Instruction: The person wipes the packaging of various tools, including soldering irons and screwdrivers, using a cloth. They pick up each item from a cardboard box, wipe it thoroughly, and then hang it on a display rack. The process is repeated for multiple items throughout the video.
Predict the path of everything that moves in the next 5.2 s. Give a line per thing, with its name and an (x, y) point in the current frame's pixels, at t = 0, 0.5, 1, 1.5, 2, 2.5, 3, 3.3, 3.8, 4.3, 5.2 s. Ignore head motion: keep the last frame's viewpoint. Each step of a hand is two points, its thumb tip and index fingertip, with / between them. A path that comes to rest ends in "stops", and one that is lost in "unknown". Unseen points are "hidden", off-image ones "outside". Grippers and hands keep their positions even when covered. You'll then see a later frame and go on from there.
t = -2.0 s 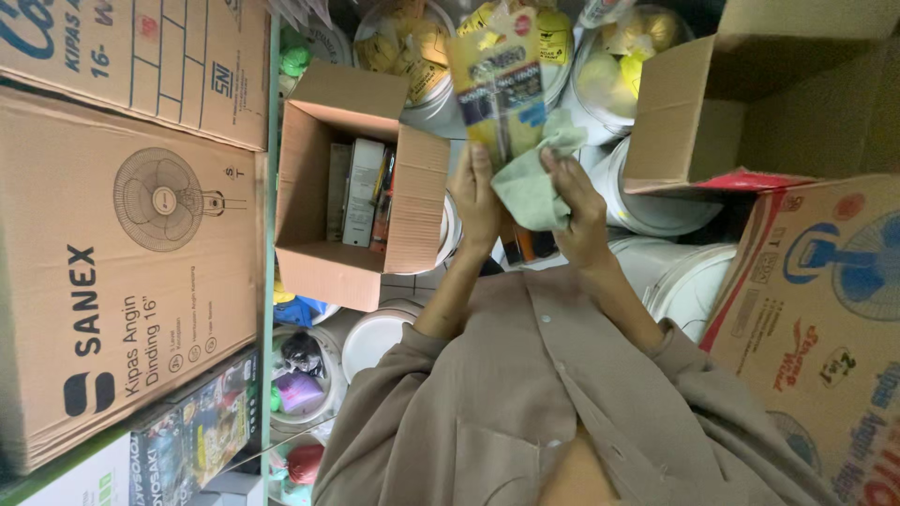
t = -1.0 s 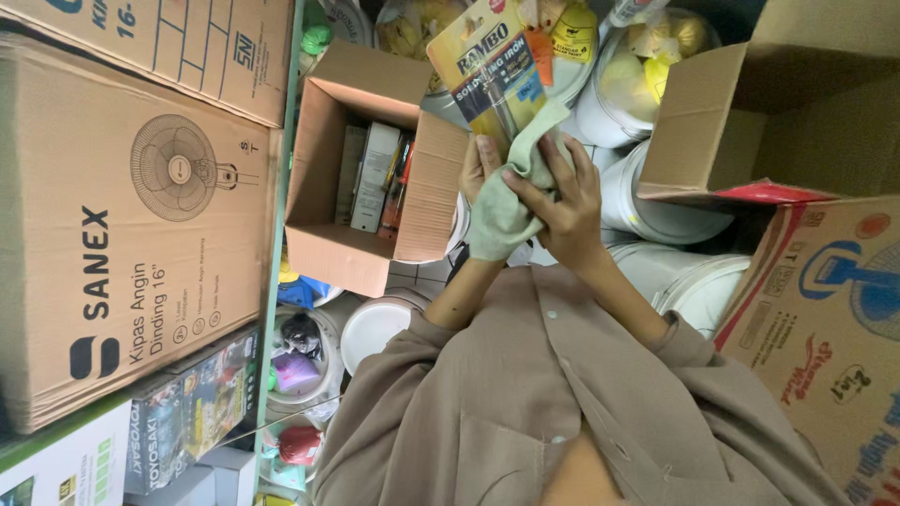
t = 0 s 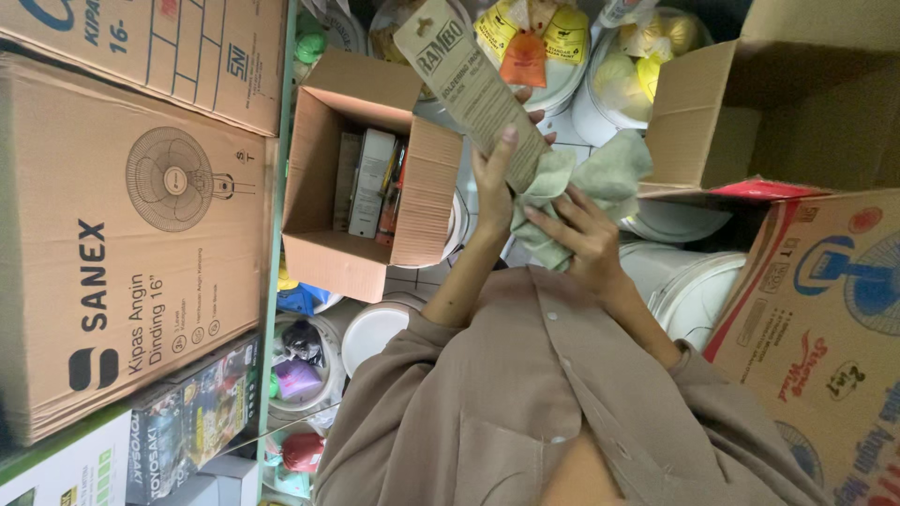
pale green cloth: (584, 190) (636, 106) (636, 121) (561, 95) outside outside outside outside outside outside outside
yellow Rambo soldering iron pack: (475, 98) (576, 190) (568, 161) (524, 0) outside outside outside outside outside outside outside
left hand: (502, 130)/(514, 91) (566, 174)/(563, 126) (557, 174)/(545, 116) (507, 33)/(486, 7) outside outside outside outside outside outside outside
right hand: (538, 237)/(536, 209) (623, 141)/(668, 80) (633, 142)/(638, 110) (571, 102)/(544, 53) outside outside outside outside outside outside outside

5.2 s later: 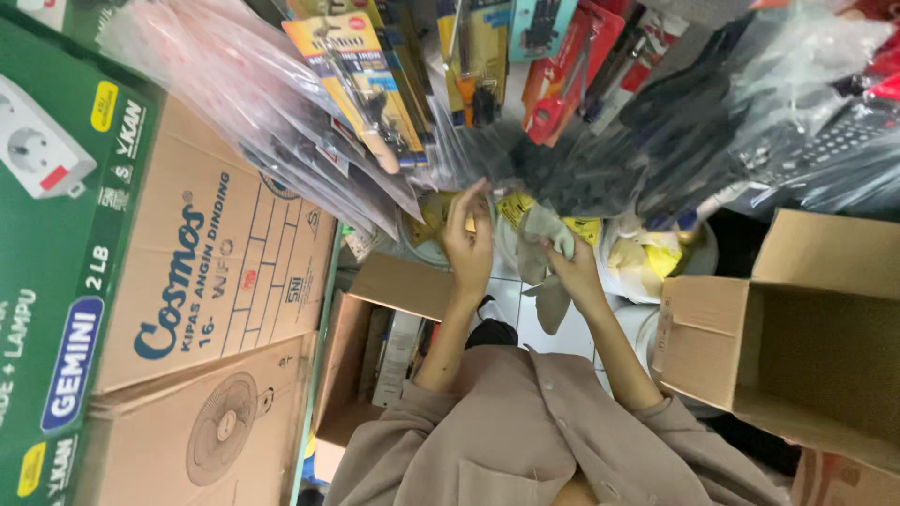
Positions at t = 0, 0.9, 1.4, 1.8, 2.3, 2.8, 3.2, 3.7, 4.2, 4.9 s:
pale green cloth: (543, 246) outside outside outside outside outside outside outside outside outside
orange soldering iron pack: (427, 377) (427, 377) (427, 377) (439, 407) (428, 416) (436, 408) (418, 420) outside outside outside
left hand: (479, 212)/(482, 182) outside (448, 497)/(442, 480) (430, 448)/(425, 443) (411, 430)/(413, 433) (394, 444)/(394, 453) (363, 487)/(365, 486) outside outside outside
right hand: (542, 240)/(540, 235) outside outside outside outside/(497, 499) outside outside outside outside outside

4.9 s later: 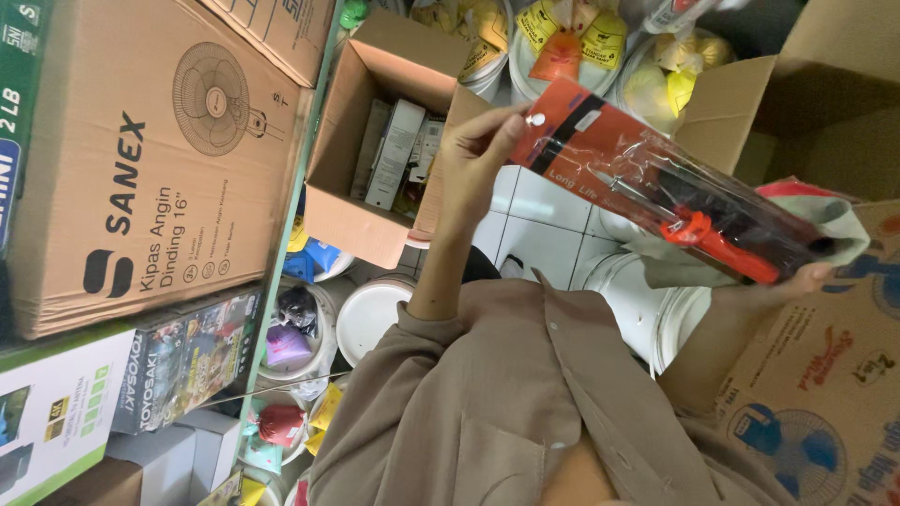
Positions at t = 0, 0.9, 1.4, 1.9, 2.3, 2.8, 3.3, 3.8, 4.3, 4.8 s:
pale green cloth: (816, 232) (616, 120) (744, 131) (793, 135) (660, 153) (742, 169) (571, 168) (603, 205) (603, 189) (595, 227)
orange soldering iron pack: (672, 190) (580, 195) (590, 194) (600, 223) (591, 220) (516, 133) (522, 138) (557, 139) (494, 127) (504, 127)
left hand: (521, 131)/(528, 107) (574, 194)/(592, 190) (576, 202)/(597, 179) (587, 221)/(607, 191) (606, 219)/(622, 169) (499, 164)/(531, 153) (515, 188)/(523, 140) (524, 185)/(576, 148) (474, 152)/(515, 112) (544, 169)/(529, 120)
right hand: (819, 272)/(821, 209) (581, 182)/(607, 134) (769, 150)/(764, 110) (870, 154)/(864, 130) (626, 194)/(644, 162) (707, 175)/(750, 144) (582, 198)/(587, 169) (591, 224)/(594, 195) (615, 216)/(591, 208) (585, 247)/(591, 232)

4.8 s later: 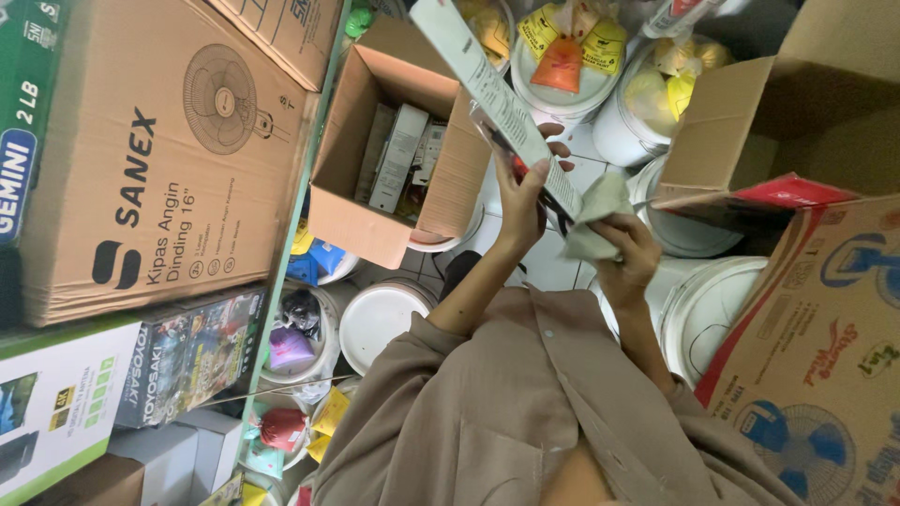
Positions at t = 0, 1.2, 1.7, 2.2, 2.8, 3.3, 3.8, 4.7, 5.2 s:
pale green cloth: (599, 218) (631, 145) (699, 83) (787, 16) outside outside outside outside outside
orange soldering iron pack: (503, 119) (586, 187) (587, 214) (563, 155) outside outside outside outside outside
left hand: (543, 160)/(528, 112) (576, 239)/(582, 189) (566, 250)/(584, 207) (553, 180)/(550, 133) outside outside outside outside outside
right hand: (590, 238)/(595, 222) (612, 177)/(650, 132) (674, 155)/(670, 110) outside outside outside outside outside outside

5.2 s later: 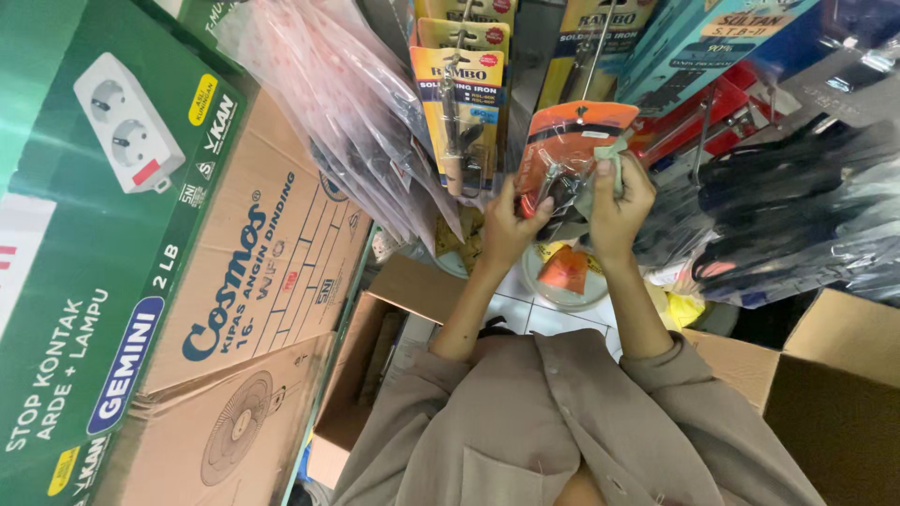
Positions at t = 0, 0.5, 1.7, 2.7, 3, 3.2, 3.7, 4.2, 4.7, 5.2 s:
pale green cloth: (607, 166) (619, 154) (631, 153) (652, 140) (654, 128) (658, 112) (615, 142) (604, 196) (628, 409) outside
orange soldering iron pack: (565, 169) (580, 141) (565, 183) (566, 188) (570, 180) (578, 158) (595, 95) (594, 100) (563, 201) hidden
left hand: (551, 199)/(532, 177) (562, 175)/(548, 155) (543, 228)/(521, 208) (541, 223)/(533, 207) (543, 213)/(538, 202) (552, 191)/(549, 183) (567, 138)/(559, 123) (561, 161)/(536, 137) (580, 347)/(578, 320) outside
right hand: (603, 160)/(600, 169) (613, 142)/(618, 141) (599, 148)/(624, 142) (611, 112)/(626, 127) (618, 97)/(631, 123) (627, 72)/(645, 96) (605, 122)/(638, 70) (598, 172)/(622, 129) (627, 386)/(637, 359) outside

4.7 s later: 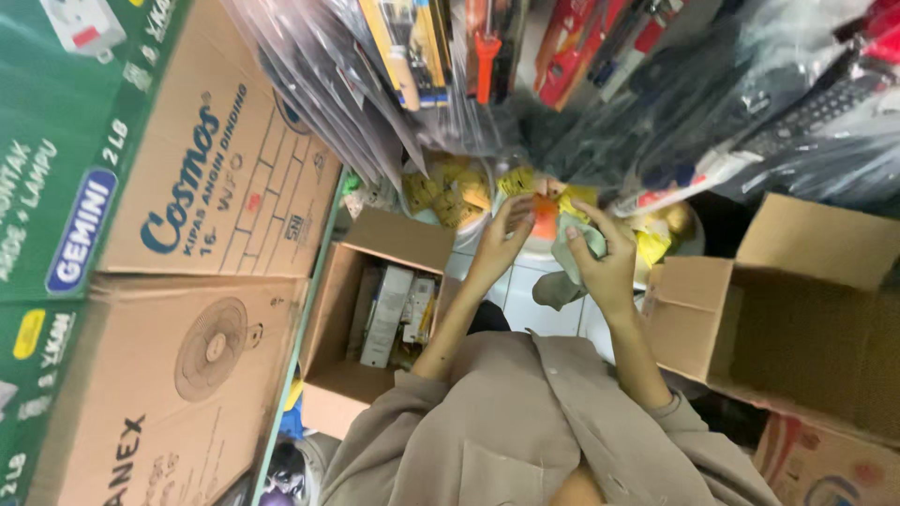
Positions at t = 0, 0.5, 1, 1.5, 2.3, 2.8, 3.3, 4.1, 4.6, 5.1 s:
pale green cloth: (574, 253) (604, 491) outside (442, 436) (445, 415) (452, 434) (584, 470) outside outside (517, 505)
second orange soldering iron pack: (385, 316) (385, 316) (385, 316) (385, 316) (396, 339) (394, 346) (440, 413) (512, 450) (385, 434) (456, 456)
left hand: (533, 219)/(531, 196) (549, 480)/(553, 453) (462, 497)/(460, 473) (398, 347)/(383, 333) (393, 353)/(386, 351) (386, 376)/(377, 379) (379, 503)/(368, 500) outside (376, 485)/(382, 464) outside/(454, 494)
right hand: (571, 230)/(578, 204) (600, 466)/(600, 446) (501, 484)/(498, 469) (449, 409)/(448, 404) (453, 399)/(452, 397) (472, 412)/(471, 400) (604, 500)/(614, 473) outside outside/(569, 505) outside/(502, 485)

